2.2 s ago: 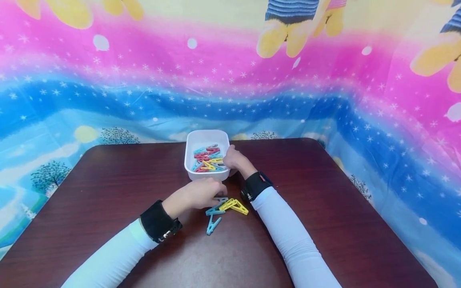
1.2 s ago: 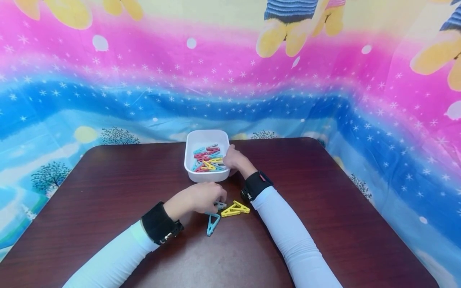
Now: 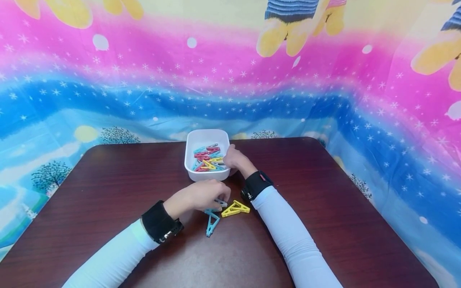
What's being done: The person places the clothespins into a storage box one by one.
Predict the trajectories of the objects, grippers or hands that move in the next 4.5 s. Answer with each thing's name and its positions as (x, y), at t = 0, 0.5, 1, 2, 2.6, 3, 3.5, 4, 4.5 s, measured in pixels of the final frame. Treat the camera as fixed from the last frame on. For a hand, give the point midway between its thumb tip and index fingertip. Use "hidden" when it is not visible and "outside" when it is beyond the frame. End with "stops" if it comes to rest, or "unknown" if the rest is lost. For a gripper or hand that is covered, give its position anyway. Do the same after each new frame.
gray clothespin: (221, 203) (223, 194) (207, 164) (199, 163) (199, 164) (200, 165) hidden hidden hidden
left hand: (226, 207) (228, 199) (215, 168) (205, 164) (204, 162) (204, 162) (210, 165) (221, 190) (220, 198)

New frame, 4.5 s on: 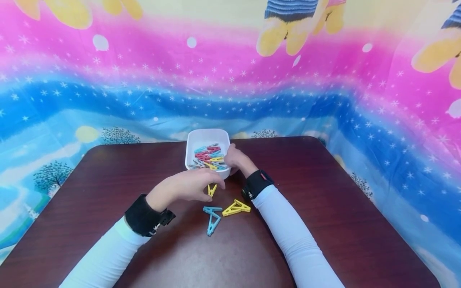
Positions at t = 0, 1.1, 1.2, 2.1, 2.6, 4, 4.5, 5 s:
yellow clothespin: (212, 190) (212, 196) (212, 199) (210, 198) (210, 198) (214, 189) (204, 160) (202, 150)
left hand: (220, 197) (218, 200) (218, 200) (214, 201) (213, 201) (220, 192) (210, 161) (204, 152)

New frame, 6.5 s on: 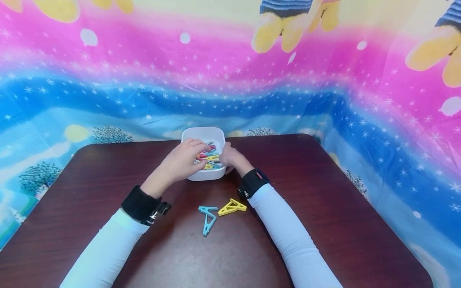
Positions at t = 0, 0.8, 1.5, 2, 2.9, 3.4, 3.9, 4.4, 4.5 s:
light blue clothespin: (207, 210) (207, 210) (207, 210) (211, 209) (213, 208) (212, 208) (211, 175) (201, 162) (201, 162)
left hand: (210, 157) (218, 200) (211, 210) (213, 210) (217, 211) (218, 212) (219, 178) (209, 160) (208, 160)

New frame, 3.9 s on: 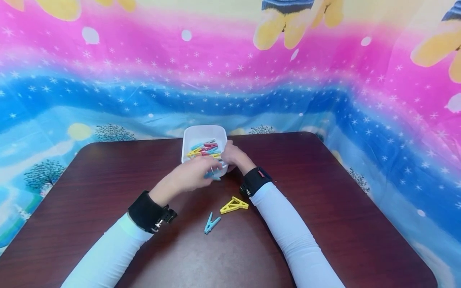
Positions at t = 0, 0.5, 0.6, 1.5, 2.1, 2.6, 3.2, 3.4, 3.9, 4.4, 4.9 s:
light blue clothespin: (212, 174) (203, 160) (203, 160) (203, 161) (202, 162) hidden hidden hidden hidden hidden hidden
left hand: (220, 176) (211, 158) (210, 158) (207, 159) (207, 159) (214, 159) (228, 179) (230, 185) (230, 198) (217, 221) (216, 219)

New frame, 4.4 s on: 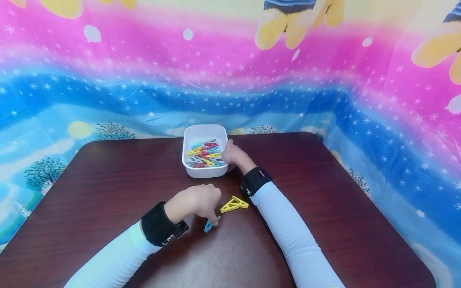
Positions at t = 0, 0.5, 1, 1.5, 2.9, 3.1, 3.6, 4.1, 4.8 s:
light blue clothespin: (210, 225) (208, 219) (208, 216) (214, 216) (205, 157) (203, 157) (203, 160) hidden hidden
left hand: (217, 220) (216, 218) (215, 218) (216, 218) (210, 154) (208, 155) (207, 156) (207, 157) (188, 147)

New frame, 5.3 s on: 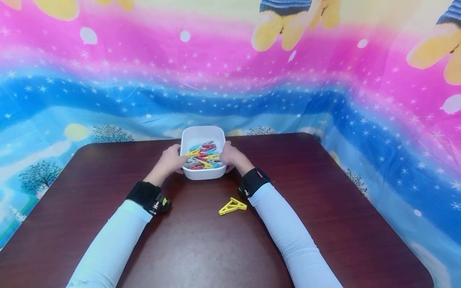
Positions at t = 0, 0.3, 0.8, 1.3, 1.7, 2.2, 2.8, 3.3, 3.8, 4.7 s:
yellow clothespin: (238, 205) (238, 205) (238, 205) (238, 205) (239, 205) (230, 198) (218, 192) (208, 143) (209, 140) (207, 147)
right hand: (228, 147) (227, 148) (227, 142) (231, 191) (239, 206) (231, 199) (221, 197) (210, 145) (210, 140) (210, 145)

